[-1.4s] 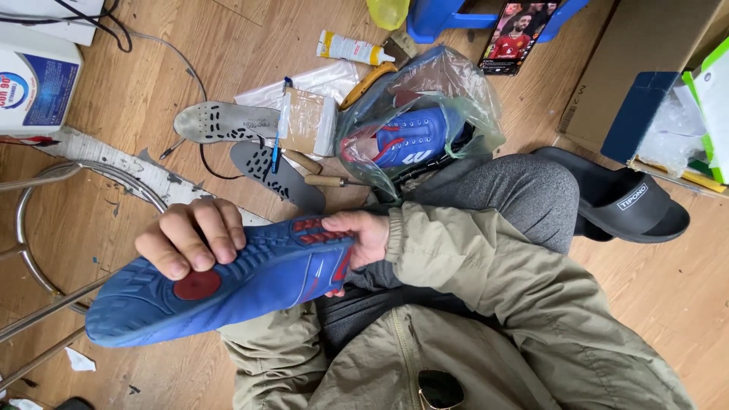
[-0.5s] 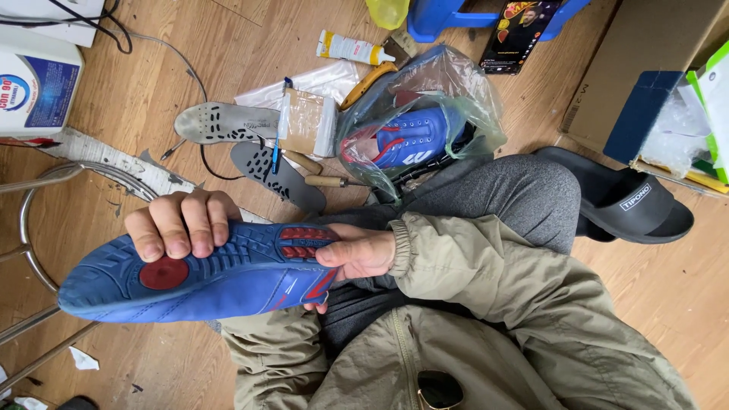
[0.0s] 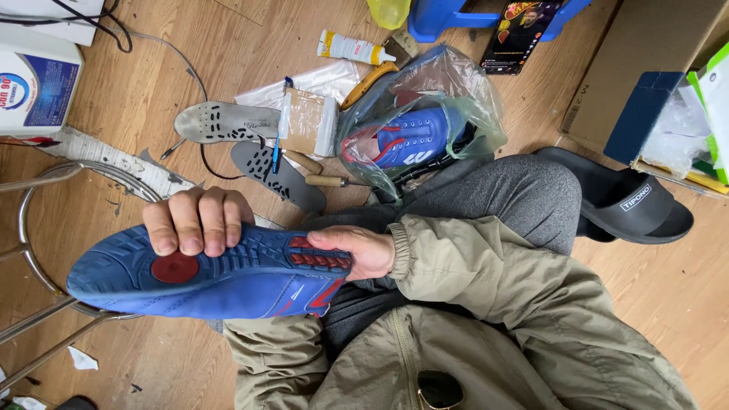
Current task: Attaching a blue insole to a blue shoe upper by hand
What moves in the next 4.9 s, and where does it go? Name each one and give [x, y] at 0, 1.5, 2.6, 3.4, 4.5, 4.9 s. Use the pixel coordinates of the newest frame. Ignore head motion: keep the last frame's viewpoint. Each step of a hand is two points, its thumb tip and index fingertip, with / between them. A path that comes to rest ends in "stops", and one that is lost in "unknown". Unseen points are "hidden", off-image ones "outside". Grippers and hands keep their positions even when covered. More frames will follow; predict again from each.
blue sports shoe with red lining: [216, 273] [322, 202] [344, 175] [359, 155] [349, 137] [344, 200]
left hand: [164, 256]/[164, 250] [317, 171]/[299, 176] [313, 148]/[330, 160] [336, 182]/[344, 166] [330, 181]/[316, 152] [335, 181]/[334, 179]
right hand: [319, 238]/[291, 254] [315, 193]/[321, 176] [330, 111]/[333, 106] [378, 81]/[383, 82] [380, 78]/[391, 76] [327, 132]/[336, 133]

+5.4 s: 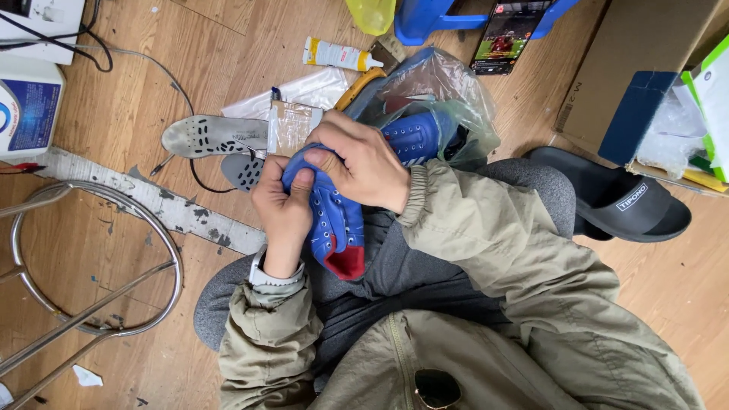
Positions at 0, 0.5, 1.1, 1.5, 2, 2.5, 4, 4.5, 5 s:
blue sports shoe with red lining: [328, 210] [331, 208] [323, 205] [331, 210] [319, 203] [310, 197] [323, 170] [338, 176] [328, 192]
left hand: [311, 165]/[305, 177] [304, 164]/[301, 179] [272, 162]/[289, 177] [279, 166]/[296, 175] [254, 167]/[275, 179] [234, 166]/[257, 175] [292, 156]/[303, 175] [313, 164]/[327, 179] [292, 163]/[307, 173]
right hand: [308, 151]/[308, 149] [311, 138]/[317, 155] [309, 154]/[315, 158] [302, 162]/[323, 170] [301, 160]/[315, 170] [299, 195]/[303, 179] [305, 160]/[314, 131] [313, 135]/[335, 142] [309, 148]/[318, 135]

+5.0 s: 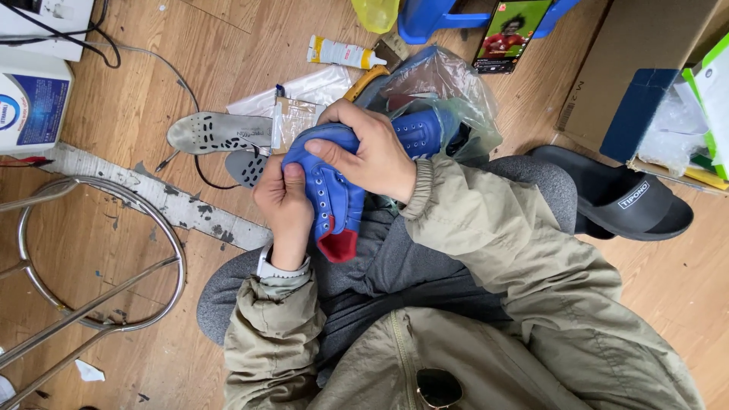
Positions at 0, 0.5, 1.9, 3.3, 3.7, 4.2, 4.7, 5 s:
blue sports shoe with red lining: [328, 189] [343, 202] [343, 208] [343, 209] [343, 209] [338, 210] [343, 214] [335, 204]
left hand: [292, 159]/[307, 170] [308, 165]/[322, 164] [301, 163]/[320, 170] [301, 163]/[320, 170] [301, 163]/[320, 170] [294, 166]/[312, 174] [304, 164]/[320, 174] [289, 163]/[308, 170]
right hand: [309, 144]/[318, 132] [312, 155]/[330, 158] [309, 160]/[317, 158] [311, 158]/[316, 157] [312, 157]/[316, 156] [307, 156]/[325, 162] [307, 157]/[320, 162] [310, 147]/[310, 153]

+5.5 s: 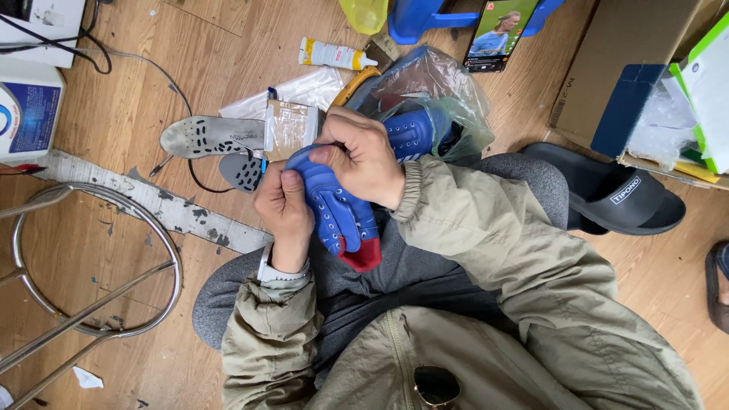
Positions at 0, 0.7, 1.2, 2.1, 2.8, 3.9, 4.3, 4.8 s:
blue sports shoe with red lining: [335, 205] [344, 212] [344, 215] [350, 193] [346, 198] [344, 202] [338, 201] [335, 202]
left hand: [287, 168]/[307, 173] [300, 167]/[315, 173] [302, 169]/[319, 174] [323, 171]/[327, 168] [320, 165]/[334, 167] [310, 166]/[323, 180] [303, 165]/[321, 179] [294, 167]/[311, 180]
right hand: [304, 146]/[318, 150] [302, 157]/[310, 155] [301, 162]/[311, 160] [334, 135]/[336, 134] [325, 127]/[327, 135] [323, 130]/[332, 146] [313, 133]/[318, 145] [311, 136]/[313, 152]

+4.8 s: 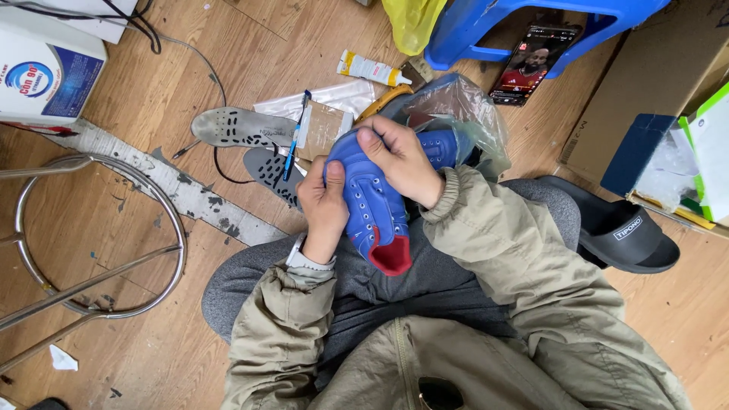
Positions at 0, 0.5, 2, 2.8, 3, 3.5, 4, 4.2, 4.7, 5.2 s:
blue sports shoe with red lining: [369, 198] [364, 199] [362, 190] [369, 203] [370, 196] [373, 210] [374, 192] [371, 198] [378, 186] [375, 193]
left hand: [335, 160]/[347, 176] [323, 161]/[333, 180] [312, 155]/[327, 156] [335, 166]/[355, 167] [337, 162]/[350, 174] [361, 169]/[358, 178] [353, 170]/[355, 187] [355, 170]/[353, 183] [360, 174]/[359, 184] [368, 177]/[366, 177]
right hand: [360, 132]/[356, 148] [351, 146]/[351, 155] [355, 142]/[362, 160] [369, 144]/[367, 146] [376, 128]/[373, 131] [348, 167]/[370, 162] [366, 141]/[383, 141] [352, 161]/[372, 145] [361, 143]/[387, 138] [350, 154]/[378, 153]

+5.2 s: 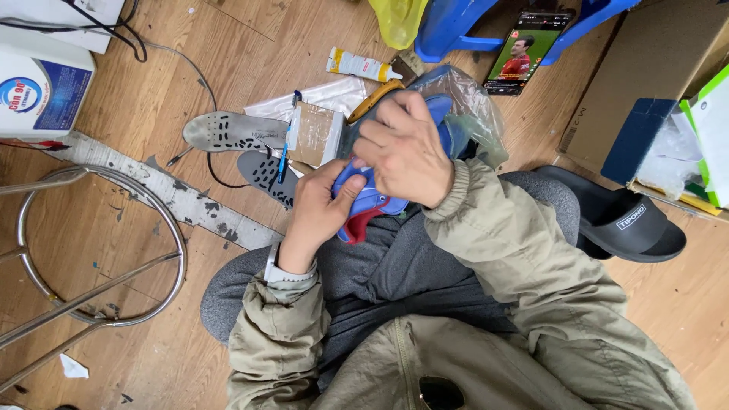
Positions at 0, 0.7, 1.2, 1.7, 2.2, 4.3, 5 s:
blue sports shoe with red lining: [367, 192] [360, 176] [361, 147] [374, 158] [355, 187] [343, 195] [365, 206]
left hand: [359, 177]/[358, 176] [363, 199]/[338, 159] [347, 190]/[332, 162] [367, 195]/[352, 153] [339, 166]/[338, 182] [306, 157]/[312, 160] [333, 168]/[336, 185]
right hand: [338, 154]/[367, 152] [353, 135]/[355, 120] [392, 82]/[386, 75] [395, 76]/[379, 96] [342, 124]/[347, 142] [307, 153]/[303, 112] [330, 151]/[334, 157]

